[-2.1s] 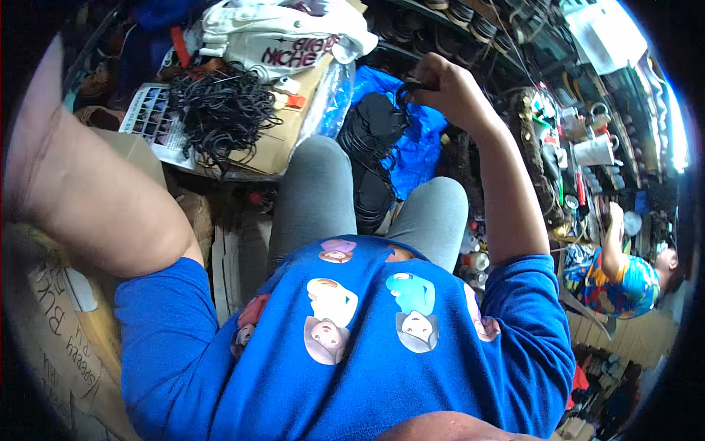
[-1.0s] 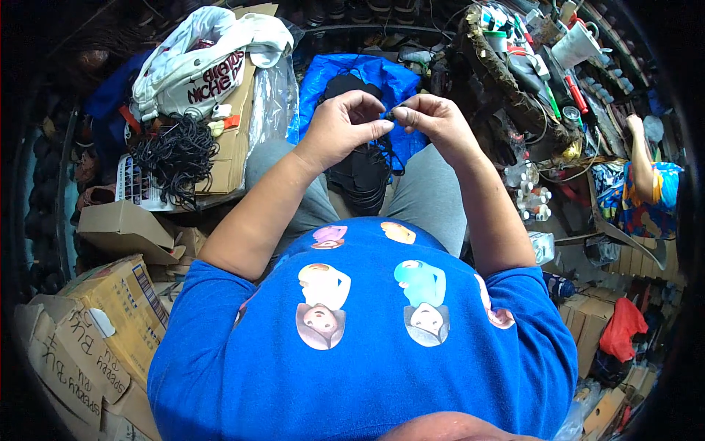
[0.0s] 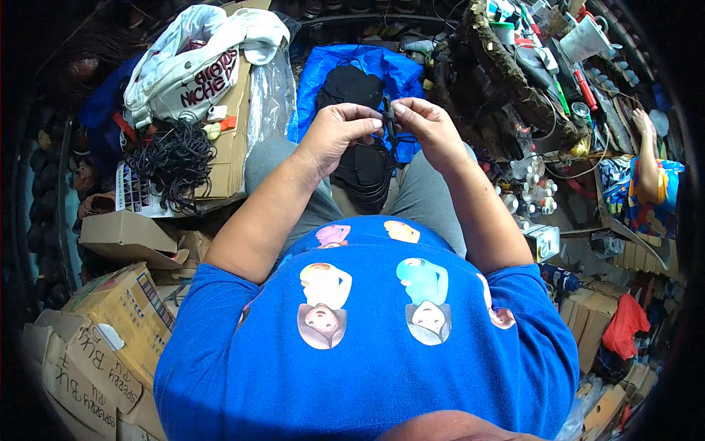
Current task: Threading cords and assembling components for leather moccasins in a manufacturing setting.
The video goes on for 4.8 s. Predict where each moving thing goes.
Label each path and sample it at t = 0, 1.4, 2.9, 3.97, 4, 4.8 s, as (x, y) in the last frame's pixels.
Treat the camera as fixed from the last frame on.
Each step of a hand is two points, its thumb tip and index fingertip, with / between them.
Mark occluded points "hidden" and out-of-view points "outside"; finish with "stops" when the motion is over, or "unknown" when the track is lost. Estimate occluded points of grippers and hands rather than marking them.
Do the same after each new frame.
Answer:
black cord lace: (390, 123) (388, 131) (390, 122) (449, 182) (451, 184) (446, 153)
left hand: (378, 122)/(380, 119) (381, 133)/(381, 121) (376, 110)/(381, 108) (421, 159)/(421, 160) (418, 161)/(418, 161) (439, 142)/(441, 138)
right hand: (396, 111)/(389, 111) (399, 123)/(392, 120) (399, 131)/(397, 132) (476, 184)/(471, 183) (477, 185)/(471, 182) (490, 167)/(480, 167)

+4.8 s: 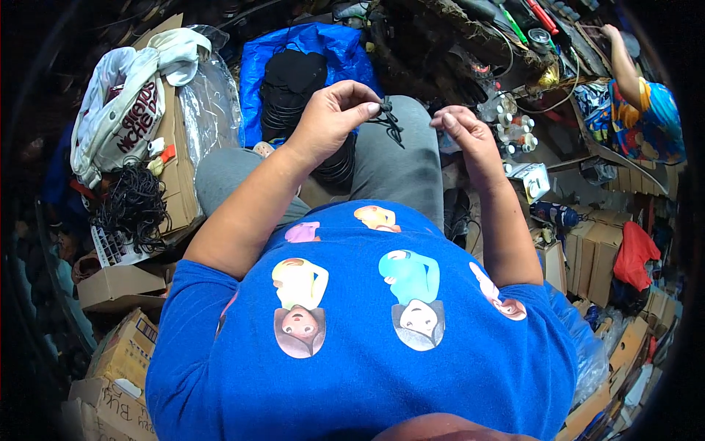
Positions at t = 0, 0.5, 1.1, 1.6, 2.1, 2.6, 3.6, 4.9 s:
black cord lace: (389, 117) (383, 122) (386, 131) (378, 124) (377, 129) (370, 125) (359, 121) (358, 116)
left hand: (378, 108)/(380, 102) (368, 112)/(372, 104) (368, 120)/(372, 112) (353, 106)/(357, 98) (365, 119)/(368, 110) unknown
right hand: (445, 120)/(435, 122) (391, 117)/(393, 107) (391, 119)/(394, 116) (396, 111)/(396, 113) (392, 113)/(388, 114) (387, 112)/(388, 101) (380, 109)/(380, 108) (350, 118)/(348, 119)

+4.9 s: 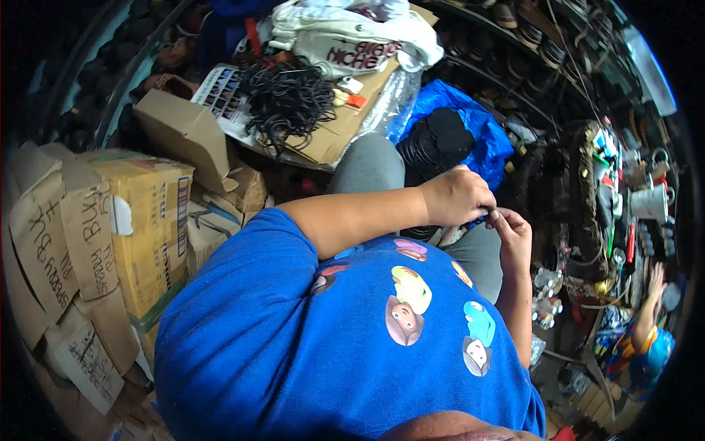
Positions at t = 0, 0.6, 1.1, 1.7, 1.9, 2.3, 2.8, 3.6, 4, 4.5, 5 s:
black cord lace: (486, 214) (487, 196) (487, 184) (484, 192) (482, 189) (476, 194) (480, 202) (513, 246) stops
tan leather moccasin: (174, 85) (174, 85) (174, 85) (174, 85) (174, 85) (174, 85) (174, 85) (174, 85) (174, 85) (175, 67) outside
left hand: (484, 215)/(488, 209) (474, 201)/(476, 192) (474, 181)/(469, 175) (466, 197)/(466, 185) (457, 195)/(463, 184) (466, 186)/(467, 182) (467, 181)/(471, 179) (304, 5)/outside (203, 72)/(195, 82) (184, 57)/(190, 60) (251, 38)/(247, 26)
right hand: (493, 214)/(488, 212) (480, 196)/(478, 196) (486, 188)/(481, 177) (477, 195)/(477, 190) (480, 194)/(481, 187) (469, 205)/(475, 202) (469, 211)/(469, 210) (529, 254)/(527, 253) (535, 265)/(537, 257) (542, 255)/(546, 251) (535, 184)/(544, 170)

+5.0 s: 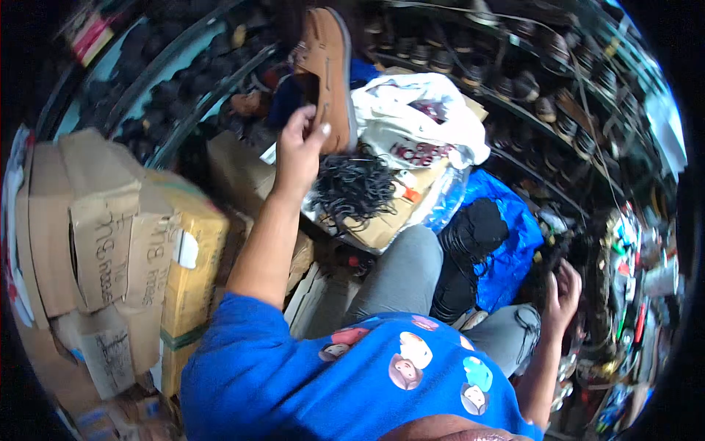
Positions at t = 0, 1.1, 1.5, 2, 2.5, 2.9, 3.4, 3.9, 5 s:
tan leather moccasin: (327, 79) (537, 295) (534, 303) (531, 301) (532, 280) (398, 111) (259, 115) (254, 125) (261, 140)
left hand: (327, 125)/(324, 111) (518, 304)/(541, 292) (514, 295)/(536, 277) (513, 310)/(540, 294) (496, 305)/(509, 280) (347, 138)/(357, 131) (256, 117)/(259, 123) (267, 113)/(269, 115) (438, 140)/(437, 110)
right hand: (552, 276)/(562, 262) (542, 306)/(530, 272) (563, 299)/(532, 271) (555, 288)/(538, 263) (566, 288)/(539, 255) (558, 300)/(544, 284) (564, 289)/(554, 278) (558, 286)/(551, 277) (550, 306)/(546, 300)

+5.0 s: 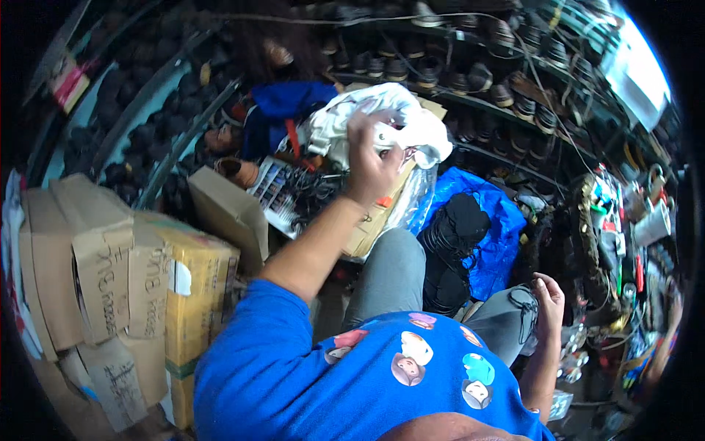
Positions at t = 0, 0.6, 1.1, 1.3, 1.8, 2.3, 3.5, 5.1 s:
black cord lace: (524, 309) (525, 310) (493, 294) (491, 297) (485, 293) (486, 293) (496, 264) (517, 301)
left hand: (396, 143)/(390, 115) (494, 322)/(513, 307) (490, 285)/(489, 290) (487, 287)/(485, 285) (483, 294)/(488, 289) (472, 294)/(474, 286) (473, 258)/(472, 254) (473, 243)/(487, 225)
right hand: (541, 281)/(536, 276) (517, 327)/(520, 322) (497, 305)/(503, 297) (501, 306)/(502, 299) (487, 303)/(500, 276) (497, 291)/(495, 291) (535, 294)/(530, 293) (544, 333)/(544, 332)

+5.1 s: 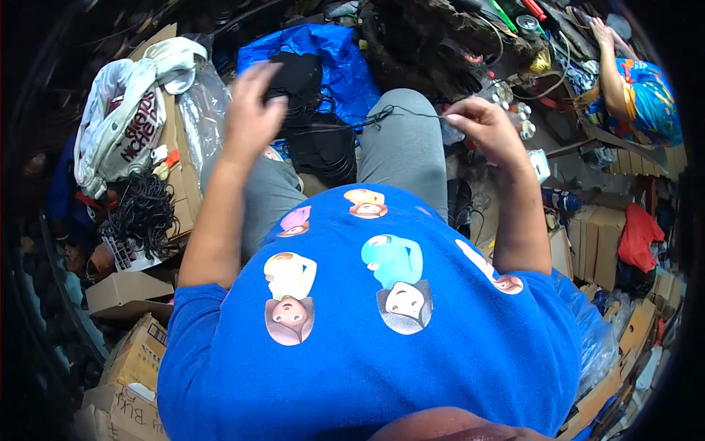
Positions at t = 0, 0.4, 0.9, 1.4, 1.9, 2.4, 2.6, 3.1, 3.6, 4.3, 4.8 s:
black cord lace: (381, 114) (357, 129) (353, 96) (352, 110) (341, 102) (369, 87) (406, 118) (395, 110) (367, 121) (363, 127) (414, 127)
left hand: (275, 105)/(272, 75) (352, 125)/(352, 112) (334, 103)/(335, 98) (343, 125)/(344, 117) (336, 98)/(335, 101) (355, 98)/(371, 120) (407, 152)/(389, 151) (281, 121)/(281, 123) (349, 112)/(346, 114) (367, 117)/(370, 130) (377, 140)/(378, 138)
right hand: (450, 120)/(450, 118) (381, 108)/(372, 91) (395, 84)/(378, 78) (362, 90)/(354, 95) (352, 102)/(354, 100) (411, 48)/(398, 57) (431, 46)/(418, 56) (610, 125)/(606, 114) (381, 95)/(373, 107) (427, 115)/(425, 86) (514, 125)/(513, 119)

